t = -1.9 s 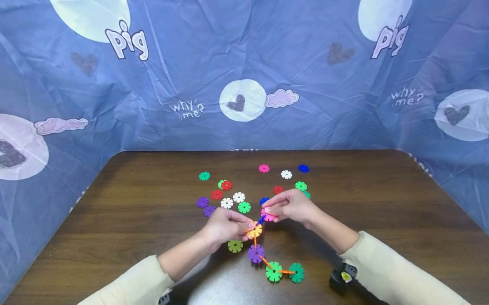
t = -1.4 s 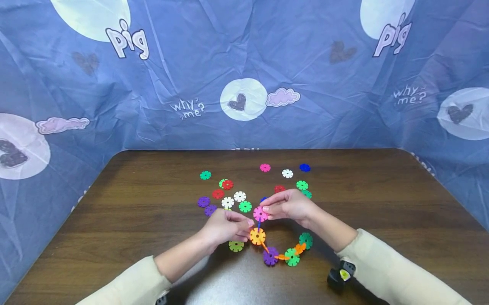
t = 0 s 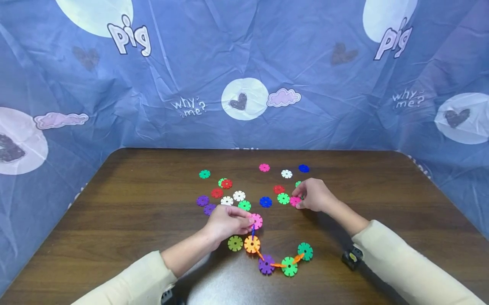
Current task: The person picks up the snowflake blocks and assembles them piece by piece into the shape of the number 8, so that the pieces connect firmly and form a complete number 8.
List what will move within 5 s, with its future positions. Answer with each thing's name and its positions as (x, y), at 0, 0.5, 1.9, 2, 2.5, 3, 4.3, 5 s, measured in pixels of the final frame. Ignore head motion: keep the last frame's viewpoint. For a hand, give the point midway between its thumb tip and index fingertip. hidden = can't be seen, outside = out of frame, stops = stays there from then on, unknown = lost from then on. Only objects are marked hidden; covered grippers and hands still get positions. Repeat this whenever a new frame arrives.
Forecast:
pink snowflake block: (295, 202) (289, 210) (265, 222) (265, 223) (262, 226) (262, 225) (259, 222) (258, 220)
right hand: (290, 199) (283, 207) (262, 221) (262, 222) (256, 225) (257, 222) (256, 217) (254, 216)

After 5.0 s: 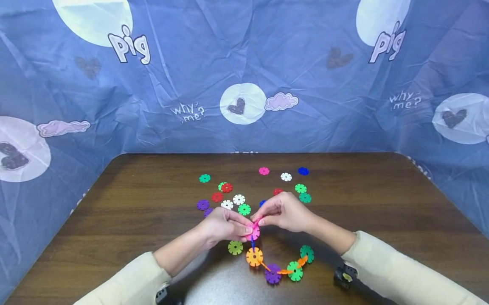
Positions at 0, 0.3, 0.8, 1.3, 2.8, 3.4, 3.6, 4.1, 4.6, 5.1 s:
multicolored snowflake block chain: (254, 257) (255, 256) (257, 253) (254, 249) (256, 247) (272, 250) (273, 253) (272, 259) stops
teal snowflake block: (305, 198) (305, 198) (304, 197) (300, 202) (268, 208) (263, 209) (262, 212) (257, 220) stops
left hand: (252, 225) (250, 224) (251, 222) (249, 218) (252, 215) (256, 212) (258, 210) (253, 214) stops
right hand: (253, 219) (270, 195) (300, 195) (293, 198) (260, 202) (260, 202) (259, 205) (261, 203) (292, 184) (289, 190)

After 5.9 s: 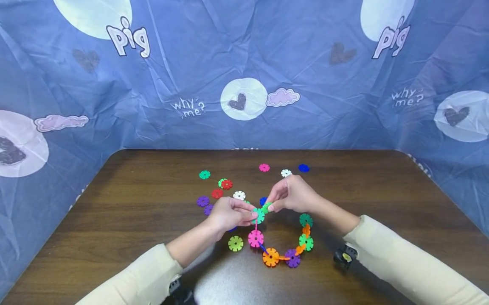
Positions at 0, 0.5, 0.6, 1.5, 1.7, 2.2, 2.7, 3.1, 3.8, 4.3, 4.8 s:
multicolored snowflake block chain: (271, 258) (266, 262) (267, 263) (269, 261) (269, 261) (268, 261) (268, 261) (268, 261) (280, 262) (288, 265) (287, 267)
pink snowflake block: (256, 228) (256, 229) (256, 230) (254, 230) (254, 230) (255, 229) (254, 229) (254, 230) (263, 232) (261, 245) (259, 247)
teal snowflake block: (258, 216) (259, 217) (259, 218) (256, 219) (257, 219) (257, 218) (256, 218) (256, 219) (262, 221) (257, 232) (255, 236)
light green snowflake block: (266, 208) (266, 211) (266, 212) (263, 212) (263, 211) (263, 211) (263, 211) (263, 212) (268, 213) (261, 222) (259, 225)
light green snowflake block: (283, 199) (283, 199) (283, 199) (283, 199) (283, 199) (281, 198) (274, 204) (272, 207) (273, 205) (266, 213) (264, 215)
right hand: (265, 205) (264, 209) (264, 209) (279, 187) (281, 195) (281, 196) (272, 200) (271, 202) (269, 199) (265, 205) (274, 188)

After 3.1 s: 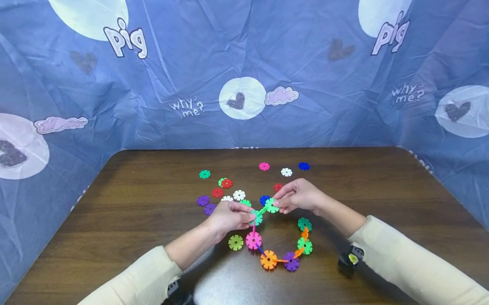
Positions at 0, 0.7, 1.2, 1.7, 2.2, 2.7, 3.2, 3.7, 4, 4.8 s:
multicolored snowflake block chain: (268, 260) (280, 260) (288, 264) (287, 266) (286, 265) stops
pink snowflake block: (254, 229) (263, 231) (261, 244) (259, 246) (259, 244) (258, 245) stops
teal snowflake block: (256, 218) (262, 220) (257, 231) (255, 235) (255, 232) (254, 234) stops
light green snowflake block: (262, 211) (267, 212) (261, 221) (259, 224) (259, 222) (258, 223) stops
light green snowflake block: (272, 206) (273, 204) (266, 212) (263, 214) (264, 213) (263, 214) (261, 214) stops
red snowflake block: (278, 186) (278, 186) (278, 186) (278, 186) (280, 192) (281, 193) (281, 192) (283, 194) (280, 197) (270, 209)
right hand: (271, 201) (269, 198) (264, 204) (274, 187) (277, 190) (277, 191) (277, 190) (279, 194) (275, 193) (267, 207)

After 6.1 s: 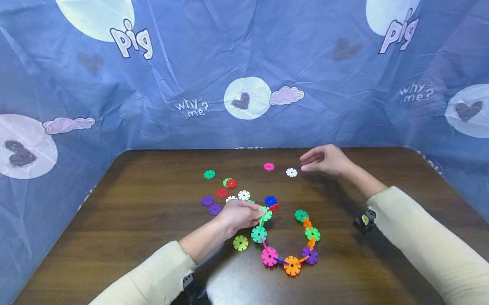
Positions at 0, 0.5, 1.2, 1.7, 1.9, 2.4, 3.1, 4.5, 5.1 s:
multicolored snowflake block chain: (292, 265) (292, 267) (291, 267) (291, 265) (292, 266) (292, 270) (309, 269) stops
pink snowflake block: (264, 246) (264, 247) (263, 246) (263, 246) (263, 246) (263, 250) (276, 260) (276, 265) (275, 264)
teal snowflake block: (259, 235) (258, 236) (258, 235) (257, 234) (258, 234) (258, 239) (268, 251) (267, 256) (266, 256)
light green snowflake block: (261, 224) (261, 225) (261, 224) (260, 223) (261, 223) (262, 228) (267, 239) (264, 245) (263, 244)
light green snowflake block: (265, 213) (266, 216) (265, 214) (265, 213) (266, 214) (266, 218) (265, 227) (262, 232) (261, 233)
red snowflake block: (274, 208) (275, 209) (274, 208) (273, 208) (275, 207) (275, 213) (271, 218) (268, 221) (266, 222)
blue snowflake block: (309, 167) (309, 168) (302, 182) (288, 202) (286, 203) (282, 209) (277, 209) (274, 215) (272, 214)
white snowflake block: (291, 172) (291, 172) (291, 172) (291, 172) (291, 172) (291, 172) (291, 172) (292, 174) (286, 202)
right hand: (295, 165) (303, 168) (296, 181) (283, 197) (281, 199) (278, 205) (275, 203) (289, 174) (285, 199)

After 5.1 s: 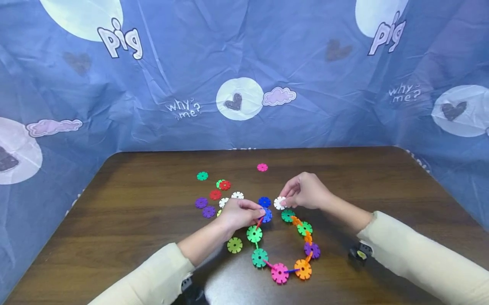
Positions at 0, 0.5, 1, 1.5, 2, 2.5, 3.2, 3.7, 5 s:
multicolored snowflake block chain: (303, 269) (302, 269) (302, 269) (303, 270) (301, 270) (298, 272) (298, 271) (301, 273) (335, 207)
pink snowflake block: (269, 265) (268, 265) (269, 267) (269, 268) (268, 267) (265, 268) (266, 267) (267, 269) (322, 236)
teal snowflake block: (260, 258) (259, 258) (259, 260) (259, 262) (258, 260) (255, 260) (256, 261) (258, 262) (313, 239)
light green snowflake block: (257, 246) (256, 247) (255, 248) (255, 250) (254, 248) (252, 248) (254, 248) (255, 250) (303, 236)
light green snowflake block: (254, 234) (253, 235) (252, 236) (252, 238) (251, 236) (249, 237) (251, 236) (253, 238) (293, 231)
red snowflake block: (260, 223) (258, 224) (257, 225) (256, 226) (256, 225) (254, 226) (257, 226) (259, 227) (288, 219)
blue snowflake block: (266, 215) (264, 216) (264, 217) (262, 218) (262, 217) (260, 219) (264, 219) (266, 222) (281, 211)
white snowflake block: (280, 202) (276, 210) (272, 212) (270, 214) (271, 212) (269, 215) (272, 215) (274, 218) (285, 201)
left hand: (262, 209) (260, 209) (259, 210) (257, 212) (259, 211) (257, 214) (259, 213) (261, 216) (276, 208)
right hand: (278, 199) (274, 208) (271, 211) (269, 212) (281, 207) (282, 210) (281, 211) (282, 213) (279, 206)

